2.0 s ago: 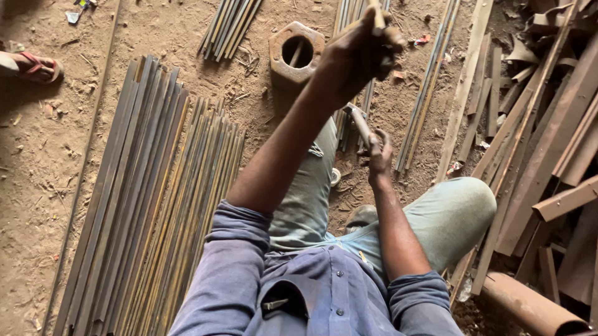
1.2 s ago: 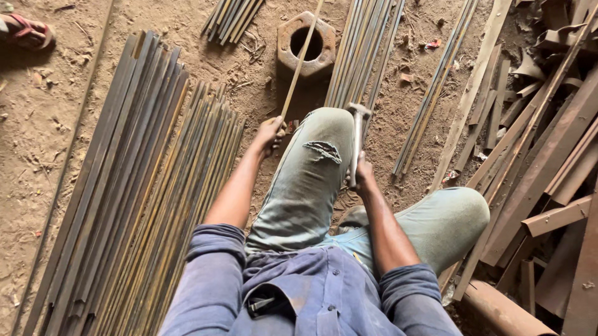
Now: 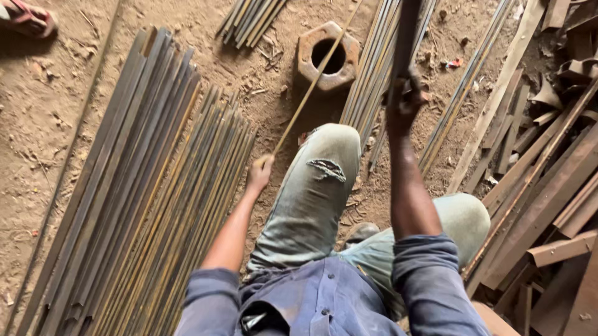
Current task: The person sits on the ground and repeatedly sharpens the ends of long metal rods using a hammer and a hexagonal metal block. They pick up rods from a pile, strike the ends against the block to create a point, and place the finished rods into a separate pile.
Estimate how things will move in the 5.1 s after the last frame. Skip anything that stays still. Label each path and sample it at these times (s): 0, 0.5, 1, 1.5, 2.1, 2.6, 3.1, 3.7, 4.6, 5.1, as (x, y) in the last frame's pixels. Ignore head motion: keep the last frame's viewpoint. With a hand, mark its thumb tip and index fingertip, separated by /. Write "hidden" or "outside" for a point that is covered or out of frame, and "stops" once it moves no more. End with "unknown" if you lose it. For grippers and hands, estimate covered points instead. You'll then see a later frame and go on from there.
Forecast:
hammer with metal handle: (406, 33) (364, 78) (362, 103) (359, 93) (360, 105) (409, 71) (360, 63) (380, 49) (365, 98) (368, 102)
long thin metal rod: (323, 65) (312, 87) (364, 77) (444, 76) (339, 84) (311, 87) (298, 103) (278, 139) (230, 102) (149, 38)
left hand: (272, 159)/(273, 159) (257, 190)/(259, 192) (334, 157)/(344, 162) (435, 95)/(453, 109) (339, 97)/(334, 115) (254, 183)/(255, 188) (222, 222)/(219, 221) (194, 259)/(192, 252) (272, 125)/(269, 122) outside
right hand: (399, 81)/(398, 72) (362, 119)/(366, 113) (368, 140)/(370, 134) (365, 139)/(373, 133) (366, 143)/(368, 146) (404, 111)/(390, 121) (371, 97)/(365, 109) (376, 81)/(376, 86) (367, 142)/(376, 137) (368, 140)/(376, 137)

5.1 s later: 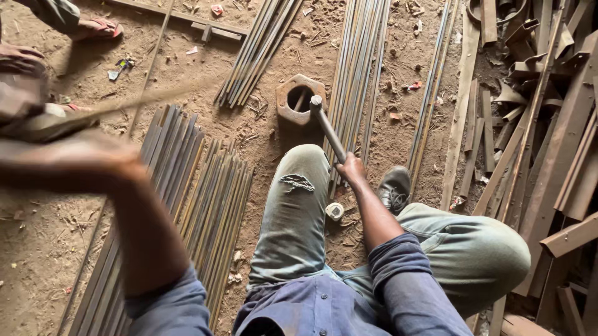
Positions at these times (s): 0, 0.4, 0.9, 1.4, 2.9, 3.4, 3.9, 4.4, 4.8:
hammer with metal handle: (330, 133) (328, 135) (320, 124) (315, 124) (310, 115) (323, 132) (321, 123) (315, 120) (329, 131)
long thin metal rod: (121, 105) (290, 71) (335, 82) (325, 77) (281, 145) (279, 149) (336, 106) (332, 104) (283, 125)
left hand: (137, 25)/(147, 16) (265, 75)/(277, 65) (340, 120)/(365, 112) (323, 91)/(348, 91) (263, 203)/(266, 213) (275, 160)/(281, 169) (309, 77)/(332, 84) (309, 72)/(338, 84) (278, 137)/(285, 148)
right hand: (338, 164)/(346, 160) (335, 165)/(344, 161) (329, 156)/(333, 148) (326, 157)/(331, 152) (323, 149)/(324, 143) (330, 161)/(335, 162) (343, 159)/(345, 162) (337, 162)/(342, 165) (334, 168)/(339, 165)

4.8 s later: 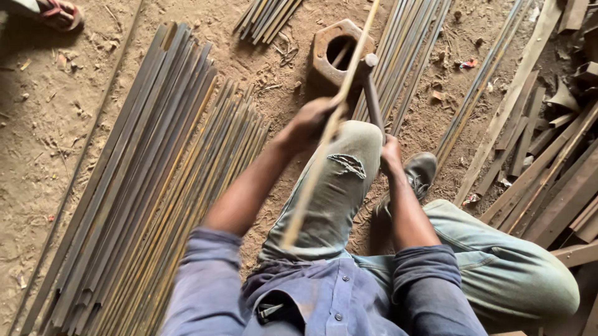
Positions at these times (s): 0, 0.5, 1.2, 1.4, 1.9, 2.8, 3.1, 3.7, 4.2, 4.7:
hammer with metal handle: (373, 98) (414, 56) (368, 87) (349, 99) (350, 90) (352, 100) (352, 100) (389, 68) (376, 65) (392, 48)
long thin metal rod: (344, 89) (304, 97) (300, 99) (311, 78) (398, 63) (509, 51) (493, 48) (320, 77) (324, 82) (310, 102)
left hand: (333, 102)/(338, 117) (247, 195)/(250, 198) (232, 213)/(232, 214) (269, 162)/(263, 154) (363, 130)/(390, 106) (503, 70)/(537, 111) (482, 74)/(506, 92) (285, 146)/(282, 149) (281, 157)/(280, 162) (243, 217)/(241, 214)
right hand: (368, 141)/(373, 138) (390, 106)/(397, 106) (369, 131)/(377, 123) (376, 130)/(369, 145) (370, 132)/(364, 133) (369, 133)/(364, 133) (372, 134)/(367, 134) (381, 120)/(384, 114) (373, 111)/(377, 104) (381, 85)/(394, 72)

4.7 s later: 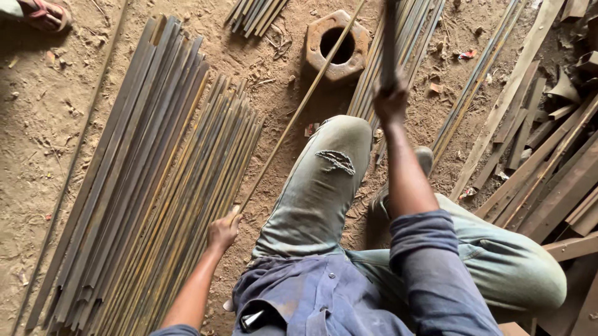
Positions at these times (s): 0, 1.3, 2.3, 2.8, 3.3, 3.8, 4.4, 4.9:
hammer with metal handle: (389, 42) (364, 92) (369, 93) (410, 48) (373, 66) (352, 92) stops
long thin metal rod: (306, 98) (475, 83) (328, 76) (313, 94) (292, 123) (313, 74) (443, 65) (504, 45)
left hand: (239, 215)/(237, 212) (473, 150)/(492, 155) (300, 129)/(300, 141) (244, 202)/(246, 215) (218, 240)/(220, 247) (270, 162)/(269, 150) (419, 142)/(445, 95) (479, 85)/(507, 102)
right hand: (378, 81)/(392, 68) (368, 136)/(375, 133) (372, 135)/(375, 130) (389, 105)/(396, 99) (368, 111)/(373, 107) (376, 124)/(365, 133) (369, 132)/(363, 138) (368, 134)/(364, 139)

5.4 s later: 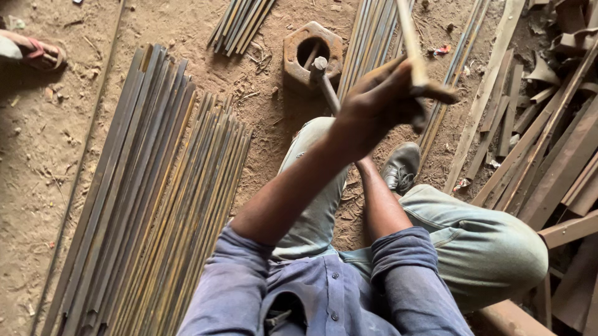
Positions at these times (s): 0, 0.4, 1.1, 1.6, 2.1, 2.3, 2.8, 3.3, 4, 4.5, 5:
hammer with metal handle: (331, 95) (337, 98) (348, 43) (348, 89) (340, 92) (341, 95) (340, 96) (338, 96) (381, 59) (351, 91) (337, 97)
long thin metal rod: (408, 30) (292, 81) (273, 125) (285, 110) (341, 60) (387, 35) (421, 21) (406, 22) (308, 81) (315, 69) (371, 31)
left hand: (398, 69)/(422, 73) (263, 174)/(261, 176) (213, 251)/(211, 245) (234, 221)/(230, 222) (328, 113)/(347, 116) (380, 69)/(413, 78) (415, 59)/(440, 61) (397, 54)/(428, 51) (286, 144)/(287, 153) (294, 137)/(296, 148) (363, 47)/(389, 58)
right hand: (347, 131)/(347, 136) (337, 137)/(341, 134) (341, 81)/(348, 72) (349, 129)/(359, 123) (348, 137)/(356, 132) (348, 137)/(356, 133) (348, 138)/(355, 135) (350, 138)/(356, 135) (363, 98)/(370, 93) (361, 122)/(363, 124) (361, 136)/(357, 135)

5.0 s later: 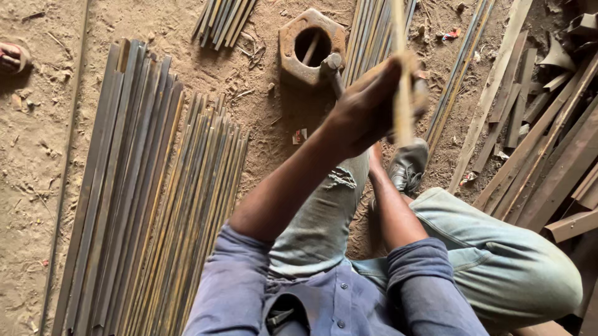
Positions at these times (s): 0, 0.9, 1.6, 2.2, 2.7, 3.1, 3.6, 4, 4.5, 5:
hammer with metal handle: (338, 86) (342, 97) (341, 98) (368, 74) (354, 66) (386, 41) (363, 93) (342, 96) hidden hidden
long thin metal rod: (400, 42) (464, 31) (311, 57) (312, 54) (311, 70) (300, 91) (305, 70) (324, 29) (334, 8) outside
left hand: (390, 63)/(420, 75) (445, 16)/(469, 53) (292, 124)/(294, 139) (286, 131)/(284, 132) (277, 153)/(275, 152) (253, 196)/(254, 211) (269, 162)/(265, 161) (284, 112)/(283, 108) (254, 83)/(243, 102) (281, 44)/(277, 38)
right hand: (364, 130)/(359, 128) (357, 137)/(358, 132) (355, 136)/(351, 132) (360, 127)/(368, 120) (361, 116)/(367, 99) (374, 85)/(379, 78) (355, 137)/(357, 129) (337, 158)/(340, 153) (319, 174)/(323, 171) (320, 177)/(323, 176)

